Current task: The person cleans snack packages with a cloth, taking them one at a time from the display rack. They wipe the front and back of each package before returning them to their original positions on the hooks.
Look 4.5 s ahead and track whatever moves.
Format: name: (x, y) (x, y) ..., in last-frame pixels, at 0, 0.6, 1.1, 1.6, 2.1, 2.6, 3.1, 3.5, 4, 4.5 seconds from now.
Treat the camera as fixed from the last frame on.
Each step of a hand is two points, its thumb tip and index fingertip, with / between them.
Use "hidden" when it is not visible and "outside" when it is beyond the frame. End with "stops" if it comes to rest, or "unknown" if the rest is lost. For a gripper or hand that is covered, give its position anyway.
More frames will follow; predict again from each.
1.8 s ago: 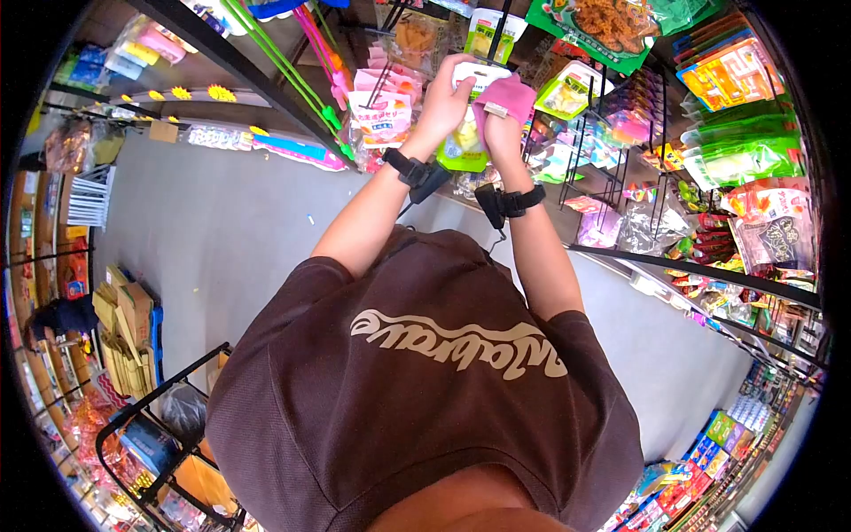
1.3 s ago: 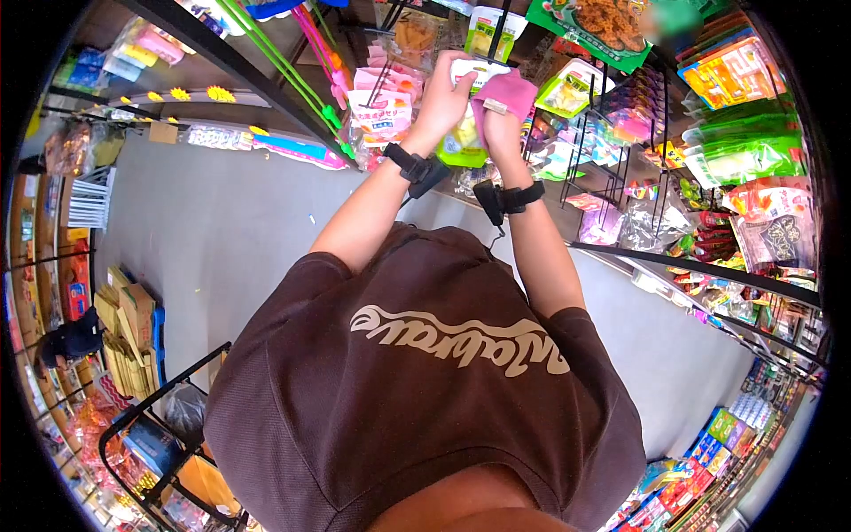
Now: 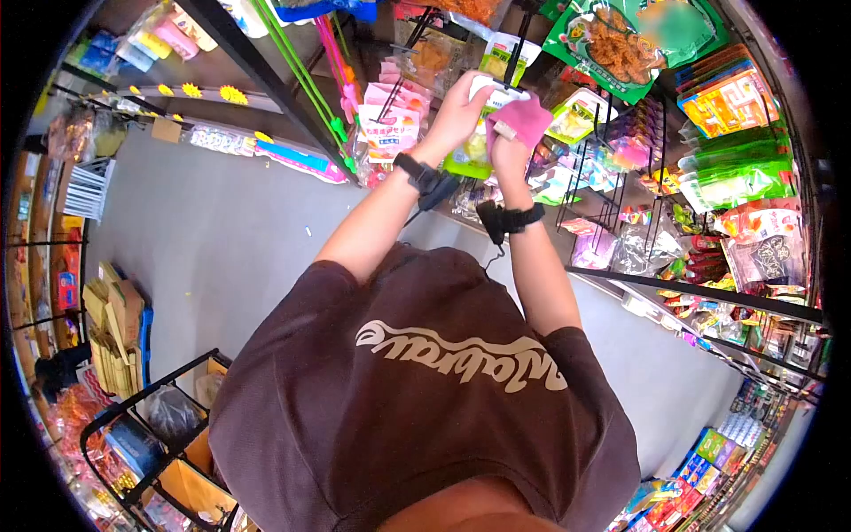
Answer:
pink cloth: (521, 122) (522, 109) (536, 105) (577, 165) (606, 146) (609, 135) (606, 163) (602, 189) (549, 183) (555, 190)
green and white snack packets: (480, 130) (481, 124) (492, 100) (512, 72) (507, 65) stops
green and white snack packets: (580, 116) (580, 116) (580, 116) (580, 116) (580, 116) (574, 116) (575, 157) (560, 174) (548, 150) (537, 139)
left hand: (492, 86)/(491, 79) (494, 75)/(493, 67) (501, 58)/(500, 52) (509, 45)/(498, 35) (525, 89)/(518, 66) (523, 75)/(520, 65) (577, 140)/(573, 123) (561, 151)/(564, 149) (539, 151)/(545, 143) (534, 155)/(537, 143)
right hand: (488, 114)/(513, 95) (498, 100)/(509, 87) (520, 95)/(530, 84) (590, 154)/(588, 145) (590, 135)/(611, 133) (602, 120)/(607, 114) (599, 147)/(607, 139) (601, 174)/(607, 164) (526, 183)/(534, 168) (535, 177)/(546, 163)

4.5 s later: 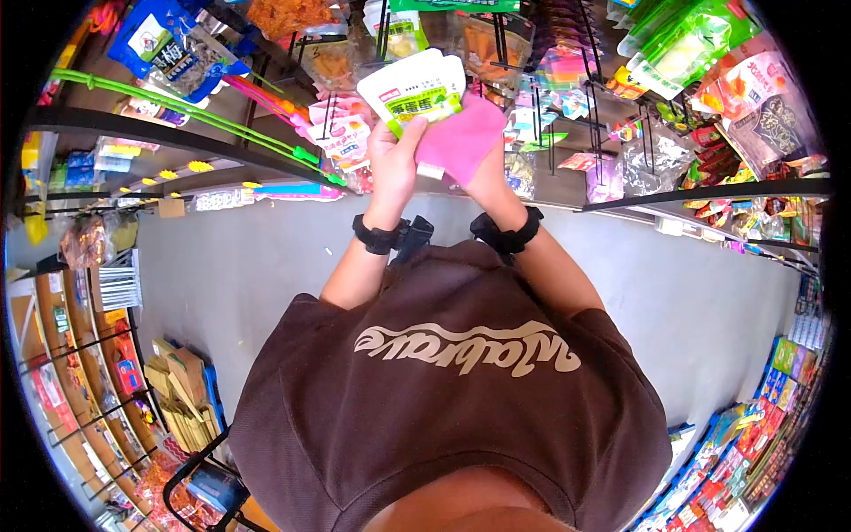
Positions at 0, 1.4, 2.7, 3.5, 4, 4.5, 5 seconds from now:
pink cloth: (463, 138) (404, 97) (418, 39) (447, 69) (396, 107) (344, 156) (330, 182)
green and white snack packets: (418, 98) (384, 109) (386, 45) (394, 37) stops
clear orange snack bag with red-black header: (331, 64) (331, 64) (331, 64) (342, 66) (342, 81) (308, 131) (269, 151)
left hand: (419, 116)/(420, 102) (368, 80)/(362, 66) (367, 33)/(356, 27) (312, 52)/(287, 52) (315, 79)/(319, 77) (285, 161)/(316, 143) (232, 196)/(255, 158)
right hand: (434, 135)/(441, 117) (392, 81)/(394, 70) (407, 24)/(415, 24) (446, 61)/(448, 50) (395, 114)/(397, 99) (325, 174)/(329, 145) (305, 196)/(303, 166)

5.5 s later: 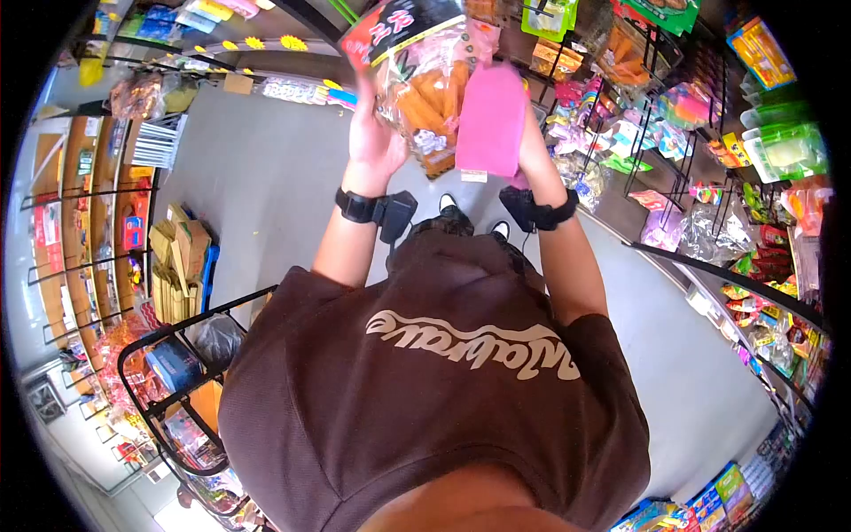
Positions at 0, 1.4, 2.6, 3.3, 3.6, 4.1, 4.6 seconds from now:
pink cloth: (491, 122) (410, 71) (536, 97) (552, 93) (570, 81) (567, 53) (550, 51)
clear orange snack bag with red-black header: (420, 88) (377, 45) (517, 58) (536, 53) (543, 43) (547, 24) (552, 24)
left hand: (360, 75)/(404, 51) (382, 66)/(411, 53) (501, 57)/(488, 40) (516, 55)/(503, 39) (526, 44)/(515, 30) (535, 12)/(522, 2) outside
right hand: (472, 97)/(471, 87) (383, 85)/(392, 52) (539, 70)/(546, 66) (558, 68)/(565, 68) (574, 58)/(577, 54) (574, 38)/(581, 35) (552, 34)/(559, 32)

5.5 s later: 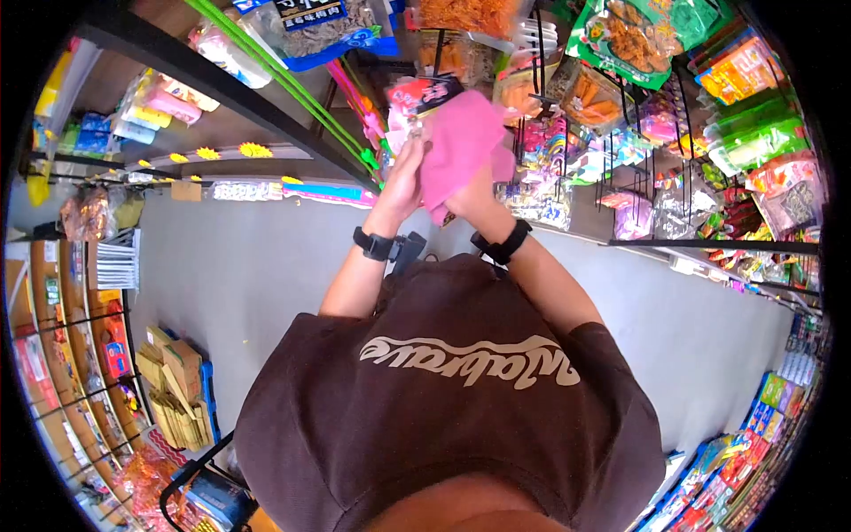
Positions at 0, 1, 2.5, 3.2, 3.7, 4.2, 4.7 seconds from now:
pink cloth: (464, 144) (461, 182) (514, 168) (550, 150) (552, 153) (556, 133) (552, 94)
clear orange snack bag with red-black header: (423, 117) (398, 156) (473, 151) (522, 137) (520, 136) (522, 114) (519, 95)
left hand: (416, 135)/(429, 121) (350, 159)/(373, 132) (454, 139)/(447, 132) (497, 118)/(496, 120) (499, 116)/(499, 125) (497, 98)/(498, 110) (447, 61)/(431, 55)
right hand: (426, 166)/(433, 133) (438, 178)/(441, 158) (500, 153)/(504, 139) (549, 132)/(551, 126) (554, 131)/(553, 128) (555, 114)/(554, 109) (544, 83)/(544, 84)

